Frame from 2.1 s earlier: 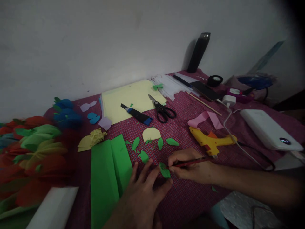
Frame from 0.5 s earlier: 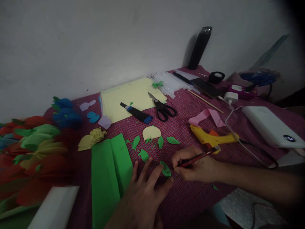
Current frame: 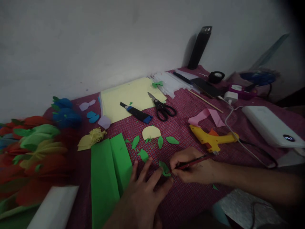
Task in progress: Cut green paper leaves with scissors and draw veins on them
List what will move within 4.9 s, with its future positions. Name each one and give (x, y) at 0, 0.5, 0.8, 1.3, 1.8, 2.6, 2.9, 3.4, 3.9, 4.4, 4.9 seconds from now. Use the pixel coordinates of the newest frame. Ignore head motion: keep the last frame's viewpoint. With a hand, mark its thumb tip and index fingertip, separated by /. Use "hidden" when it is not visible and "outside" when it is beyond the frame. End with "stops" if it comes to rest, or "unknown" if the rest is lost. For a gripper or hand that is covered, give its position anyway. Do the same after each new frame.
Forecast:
red pencil: (193, 162) (203, 143) (211, 151) (210, 162) (178, 188) (196, 140) (182, 161) (146, 165) (150, 159) (183, 149) (187, 162)
green paper leaf: (165, 169) (165, 169) (165, 169) (165, 169) (163, 166) (174, 135) stops
green paper leaf: (144, 155) (144, 155) (144, 155) (144, 155) (144, 155) (144, 155) (144, 155) (143, 155) (142, 155) (141, 155) (163, 174)
left hand: (156, 204)/(174, 182) (155, 202)/(174, 184) (151, 211)/(172, 195) (132, 160)/(140, 155) (127, 155)/(133, 150) (131, 155)/(136, 151) (135, 156)/(139, 155) (133, 157)/(138, 157) (141, 164)/(143, 155) (144, 162)/(146, 165) (146, 170)/(151, 171)
right hand: (175, 172)/(176, 177) (181, 156)/(183, 158) (180, 147)/(173, 149) (184, 152)/(180, 151) (171, 179)/(168, 174) (186, 129)/(185, 127) (171, 151)/(168, 154) (145, 157)/(138, 157) (141, 157)/(138, 147) (152, 149)/(153, 142) (162, 170)/(162, 165)

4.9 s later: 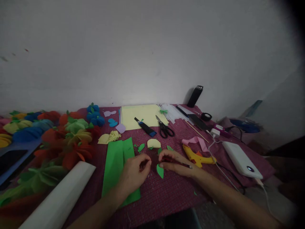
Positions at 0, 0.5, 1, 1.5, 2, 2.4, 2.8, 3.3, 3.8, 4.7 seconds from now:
red pencil: (177, 163) (176, 178) (183, 157) (178, 162) (179, 161) (180, 162) (180, 162) (178, 163) (179, 164) (181, 162)
green paper leaf: (160, 170) (162, 177) (161, 175) stops
left hand: (150, 163)/(152, 166) (154, 187)/(164, 185) (151, 188)/(165, 182) (152, 191)/(165, 181) (151, 193)/(166, 182) (150, 197)/(166, 184) (150, 195)/(167, 183) (148, 195)/(167, 184) (149, 196)/(167, 184) (151, 201)/(165, 180)
right hand: (160, 166)/(160, 163) (162, 166)/(161, 170) (169, 158)/(164, 161) (166, 166)/(165, 168) (165, 166)/(164, 168) (165, 166)/(164, 167) (166, 167)/(166, 170) (167, 170)/(167, 173) (170, 174)/(169, 177) (167, 167)/(167, 169)

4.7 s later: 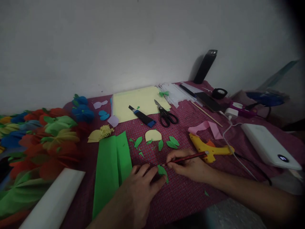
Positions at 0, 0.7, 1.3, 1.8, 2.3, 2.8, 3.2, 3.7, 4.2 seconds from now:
red pencil: (186, 158) (187, 160) (189, 159) (189, 161) (190, 158) (189, 162) (190, 161) (190, 163) (194, 145)
left hand: (150, 208)/(167, 180) (151, 204)/(168, 182) (152, 204)/(168, 182) (151, 204)/(168, 182) (151, 203)/(169, 182) (149, 205)/(169, 183) (149, 203)/(170, 183) (149, 203)/(170, 183) (141, 202)/(167, 187)
right hand: (169, 165)/(169, 168) (169, 167)/(168, 170) (172, 168)/(172, 171) (171, 170)/(170, 173) (173, 167)/(172, 169) (172, 171)/(171, 176) (174, 169)/(173, 173) (174, 174)/(172, 177) (176, 151)/(176, 152)

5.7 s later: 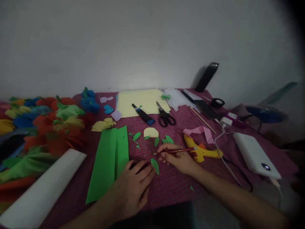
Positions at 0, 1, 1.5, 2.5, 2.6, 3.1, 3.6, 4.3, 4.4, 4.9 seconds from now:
red pencil: (178, 151) (173, 149) (172, 150) (175, 145) (175, 148) (173, 150) (172, 151) (174, 142) (174, 144) (208, 189)
left hand: (147, 186)/(159, 172) (148, 191)/(159, 175) (148, 191)/(159, 174) (145, 189)/(158, 175) (146, 189)/(159, 175) (147, 191)/(159, 175) (146, 191)/(159, 175) (142, 190)/(158, 174) (143, 190)/(158, 175) (143, 181)/(154, 172)
right hand: (161, 154)/(158, 154) (160, 158)/(159, 159) (159, 158)/(158, 159) (161, 156)/(162, 156) (161, 158)/(162, 158) (161, 160)/(159, 161) (160, 160)/(158, 161) (164, 153)/(163, 153) (162, 153)/(162, 152) (186, 179)/(180, 175)

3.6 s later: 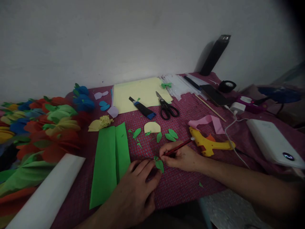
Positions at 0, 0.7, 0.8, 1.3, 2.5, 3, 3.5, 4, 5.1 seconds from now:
red pencil: (177, 148) (179, 138) (179, 140) (222, 192) (170, 160) (178, 149) (186, 146) (182, 152) (181, 151)
left hand: (151, 193)/(164, 174) (147, 192)/(163, 174) (148, 192)/(163, 174) (146, 184)/(157, 172) (146, 178)/(157, 169) (153, 180)/(163, 168) (151, 186)/(164, 169) (150, 185)/(165, 169) (149, 188)/(164, 171)
right hand: (164, 158)/(162, 160) (167, 152)/(166, 151) (165, 151)/(165, 150) (195, 181)/(187, 176) (160, 156)/(158, 153) (165, 146)/(159, 143) (167, 153)/(166, 154) (169, 158)/(168, 159) (167, 158)/(165, 161)

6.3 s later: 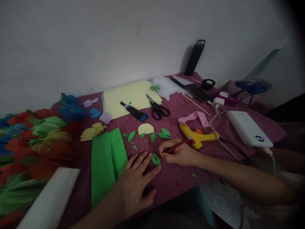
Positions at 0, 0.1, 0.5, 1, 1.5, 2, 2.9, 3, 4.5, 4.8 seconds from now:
red pencil: (175, 147) (176, 144) (179, 144) (177, 148) (182, 139) (182, 142) (163, 154) (163, 157) (176, 174) (175, 138)
green paper leaf: (156, 159) (156, 159) (156, 159) (156, 159) (156, 159) (156, 159) (155, 162) (156, 164) (149, 165) (166, 135)
right hand: (163, 155)/(162, 158) (164, 153)/(163, 155) (165, 154)/(165, 157) (163, 157)/(162, 160) (167, 146)/(167, 148) (166, 140)/(163, 140) (156, 158)/(154, 155) (155, 160)/(154, 155) (154, 162)/(156, 160) (169, 132)/(168, 132)

